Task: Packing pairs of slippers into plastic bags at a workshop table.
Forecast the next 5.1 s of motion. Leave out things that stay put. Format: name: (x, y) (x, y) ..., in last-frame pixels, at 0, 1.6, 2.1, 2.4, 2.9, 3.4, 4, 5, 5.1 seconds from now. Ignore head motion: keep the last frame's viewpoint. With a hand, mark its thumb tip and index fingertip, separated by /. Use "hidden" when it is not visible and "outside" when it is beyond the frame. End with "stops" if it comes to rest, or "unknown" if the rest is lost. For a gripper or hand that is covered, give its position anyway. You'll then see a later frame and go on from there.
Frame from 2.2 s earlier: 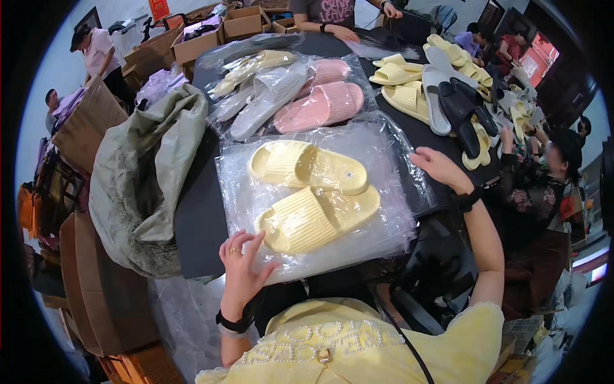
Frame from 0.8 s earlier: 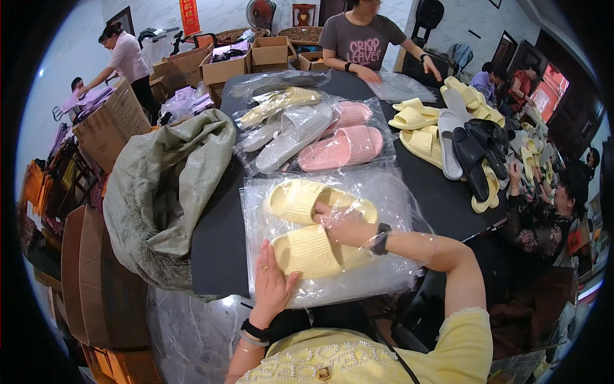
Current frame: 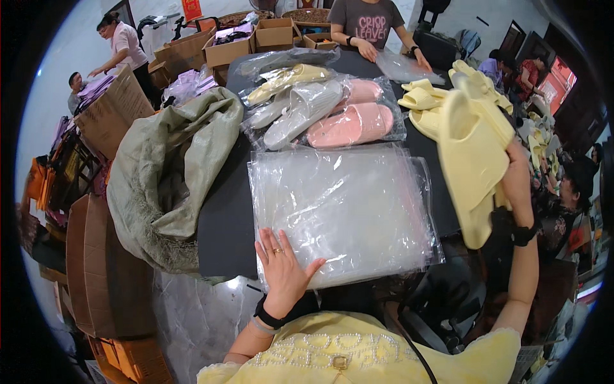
pair of yellow slippers: (475, 158) (369, 213) (389, 212) (406, 206) (433, 188) (470, 188) (472, 184) (463, 182) (463, 182)
pair of pink slippers: (352, 115) (352, 115) (352, 115) (352, 115) (352, 115) (352, 115) (352, 115) (378, 106) (401, 88)
clear plastic bag: (343, 213) (339, 206) (314, 214) (339, 209) stops
clear plastic bag: (355, 113) (355, 113) (355, 113) (355, 113) (355, 113) (355, 113) (355, 113) (378, 106) (396, 90)
left hand: (320, 261)/(279, 232) (252, 157)/(250, 160) (251, 168)/(252, 160) (267, 213)/(255, 173) (294, 255)/(273, 228) (291, 253)/(273, 226) (296, 256)/(274, 228) (300, 255)/(279, 228) (301, 255)/(280, 227)
right hand: (488, 156)/(488, 139) (362, 215)/(354, 199) (389, 208)/(385, 201) (407, 206)/(401, 191) (439, 187)/(437, 181) (474, 187)/(473, 180) (476, 177)/(474, 188) (412, 89)/(417, 90) (445, 78)/(448, 83)

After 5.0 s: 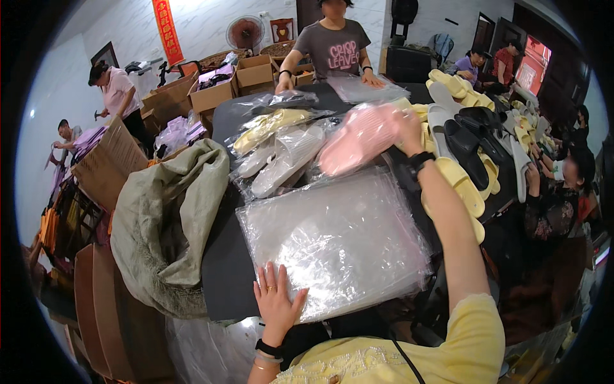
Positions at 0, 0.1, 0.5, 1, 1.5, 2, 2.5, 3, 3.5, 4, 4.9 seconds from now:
pair of pink slippers: (363, 137) (381, 116) (431, 166) (337, 262) (337, 262) (336, 260) (332, 246) (332, 246) (329, 241) (350, 239) (343, 250)
clear plastic bag: (363, 137) (377, 119) (430, 162) (325, 253) (325, 253) (320, 252) (324, 252) (327, 248) (322, 243) (334, 248) (337, 247)
left hand: (304, 291)/(281, 268) (305, 291)/(282, 268) (309, 290)/(287, 266) (305, 294)/(287, 269) (280, 283)/(279, 279) (277, 275)/(276, 279) (310, 308)/(321, 314) (236, 267)/(226, 260) (230, 234)/(230, 235) (244, 200)/(246, 212) (240, 225)/(235, 221)
right hand: (393, 114)/(398, 114) (423, 98)/(427, 101) (466, 90)/(449, 74) (294, 184)/(285, 163) (409, 276)/(414, 262) (403, 205)/(399, 208) (388, 194)/(380, 195) (353, 175)/(357, 176) (366, 164)/(366, 169) (385, 170)/(391, 171) (401, 221)/(394, 213)

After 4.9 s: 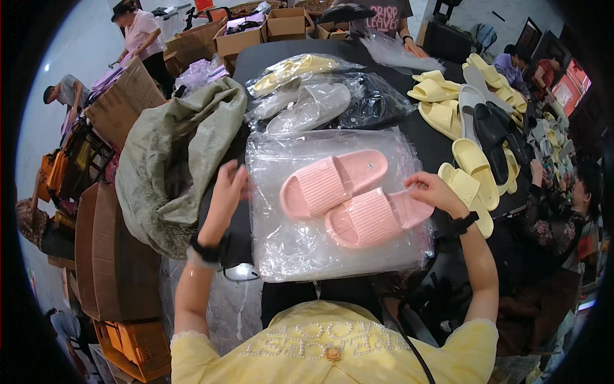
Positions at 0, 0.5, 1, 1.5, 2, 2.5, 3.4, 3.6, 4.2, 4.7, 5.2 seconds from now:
pair of pink slippers: (355, 200) (355, 200) (355, 200) (337, 218) (434, 169) (368, 185) (390, 192) (387, 191) (385, 193) (326, 215) (373, 169)
left hand: (242, 167)/(239, 163) (260, 218)/(264, 216) (266, 225)/(262, 215) (269, 229)/(263, 215) (264, 237)/(262, 212) (291, 242)/(275, 216) (284, 210)/(266, 188) (287, 148)/(273, 134) (275, 174)/(265, 144) (287, 246)/(274, 216) (294, 245)/(270, 215)
right hand: (412, 191)/(406, 181) (375, 199)/(375, 194) (373, 203)/(362, 197) (346, 219)/(333, 209) (437, 168)/(432, 158) (399, 196)/(388, 178) (395, 182)/(394, 167) (393, 182)/(391, 167) (392, 187)/(389, 177) (330, 217)/(318, 208) (376, 159)/(373, 156)

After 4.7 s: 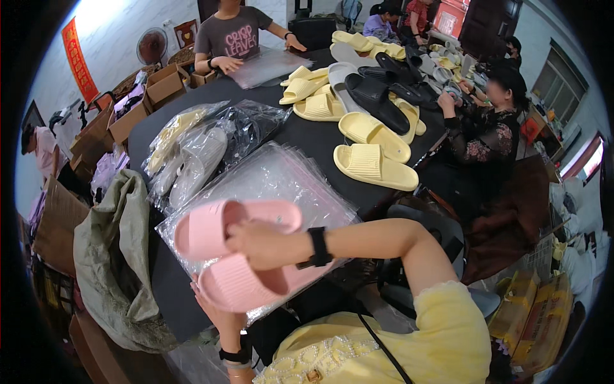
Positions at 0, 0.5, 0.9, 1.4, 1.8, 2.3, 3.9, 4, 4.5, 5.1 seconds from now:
pair of pink slippers: (245, 252) (274, 189) (285, 230) (310, 193) (346, 138) (389, 126) stops
right hand: (250, 252)/(237, 249) (272, 179)/(268, 178) (284, 226)/(276, 223) (314, 181)/(309, 175) (364, 130)/(356, 122) (396, 133)/(396, 125) (372, 239)/(370, 238) (371, 239)/(368, 239) (352, 233)/(354, 227) (342, 234)/(347, 218)

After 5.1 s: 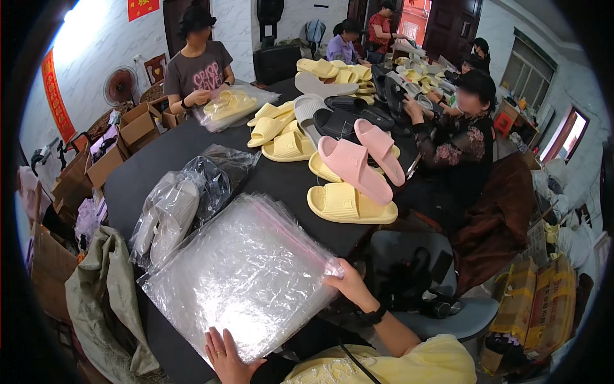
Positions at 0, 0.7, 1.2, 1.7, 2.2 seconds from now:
right hand: (323, 277)/(326, 260) (376, 210)/(385, 190) (307, 283)/(307, 283) (304, 310)/(291, 293) (376, 202)/(383, 168)

